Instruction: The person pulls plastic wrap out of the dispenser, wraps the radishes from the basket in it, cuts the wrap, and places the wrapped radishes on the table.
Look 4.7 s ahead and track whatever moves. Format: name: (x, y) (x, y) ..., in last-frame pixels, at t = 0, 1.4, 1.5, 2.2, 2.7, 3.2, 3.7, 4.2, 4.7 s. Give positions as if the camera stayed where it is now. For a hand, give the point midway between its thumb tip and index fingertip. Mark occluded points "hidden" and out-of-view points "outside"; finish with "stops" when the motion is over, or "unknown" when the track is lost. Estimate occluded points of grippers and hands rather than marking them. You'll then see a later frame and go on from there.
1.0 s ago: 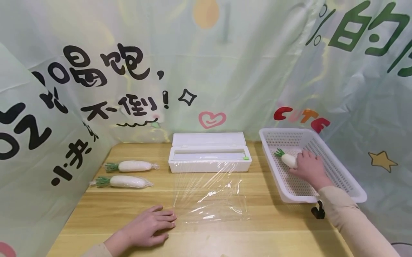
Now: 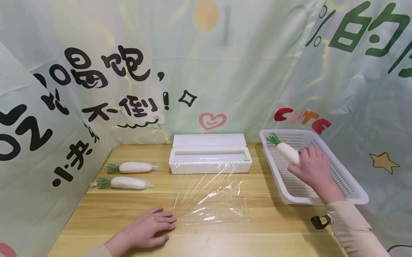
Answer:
white radish with green leaves: (290, 153) (218, 189) (215, 193) (208, 202) (210, 201) stops
left hand: (176, 233) (176, 232) (177, 232) (177, 232) (176, 229) (177, 224) (178, 222) (177, 216) (176, 210)
right hand: (301, 161) (231, 191) (226, 195) (219, 203) (222, 201) (244, 206) (252, 219) (253, 209) (252, 202)

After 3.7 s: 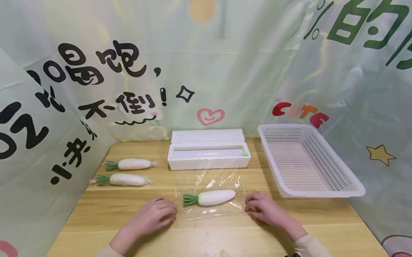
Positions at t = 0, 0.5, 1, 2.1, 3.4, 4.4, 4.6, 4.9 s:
white radish with green leaves: (212, 198) (212, 198) (212, 198) (212, 192) (212, 186) (211, 184) (211, 181) (211, 177)
clear plastic wrap sheet: (210, 189) (209, 188) (209, 186) (209, 183) (210, 180) (210, 179) (209, 178) (209, 175)
left hand: (178, 218) (177, 212) (175, 206) (176, 193) (174, 178) (207, 193) (207, 190) (211, 188)
right hand: (251, 214) (252, 204) (251, 197) (248, 187) (251, 178) (224, 189) (223, 187) (222, 181)

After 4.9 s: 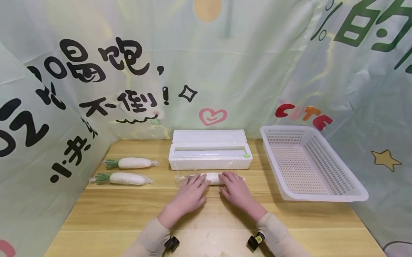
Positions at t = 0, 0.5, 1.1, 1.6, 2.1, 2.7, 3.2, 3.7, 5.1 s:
small green sliding cutter: (247, 156) (247, 156) (247, 156) (247, 156) (247, 156) (247, 156) (245, 156) (239, 155) (172, 155)
left hand: (212, 189) (212, 181) (210, 178) (204, 170) (224, 163) (248, 157) (250, 155) (244, 155) (174, 154)
right hand: (223, 182) (222, 180) (226, 173) (246, 154) stops

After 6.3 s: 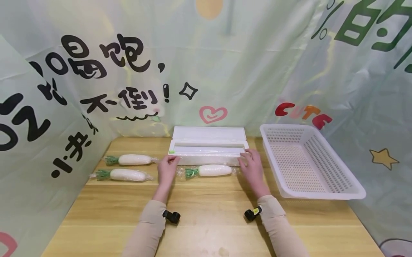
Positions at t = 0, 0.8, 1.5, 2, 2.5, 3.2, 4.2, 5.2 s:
clear plastic wrap sheet: (210, 168) (210, 170) (210, 172) (211, 170) (211, 172) (210, 175) (211, 178) (211, 179)
left hand: (181, 158) (184, 169) (178, 174) (192, 165) (194, 173) (187, 179) stops
right hand: (243, 157) (244, 168) (245, 174) (236, 168) (235, 172) (236, 178) (234, 177) (237, 179)

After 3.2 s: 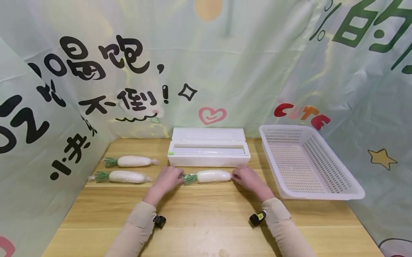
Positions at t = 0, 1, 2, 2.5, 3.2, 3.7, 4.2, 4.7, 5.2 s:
white radish with green leaves: (210, 176) (210, 179) (210, 179) (211, 179) (212, 184) (211, 184) (208, 186) (192, 190) (168, 194)
clear plastic wrap sheet: (210, 176) (210, 179) (211, 179) (211, 179) (212, 184) (211, 184) (208, 187) (192, 191) (168, 195)
left hand: (186, 180) (186, 184) (184, 182) (188, 183) (187, 185) (193, 182) (192, 188) (175, 195) (151, 201)
right hand: (236, 179) (234, 178) (237, 180) (239, 180) (239, 183) (239, 184) (234, 190) (217, 197) (194, 203)

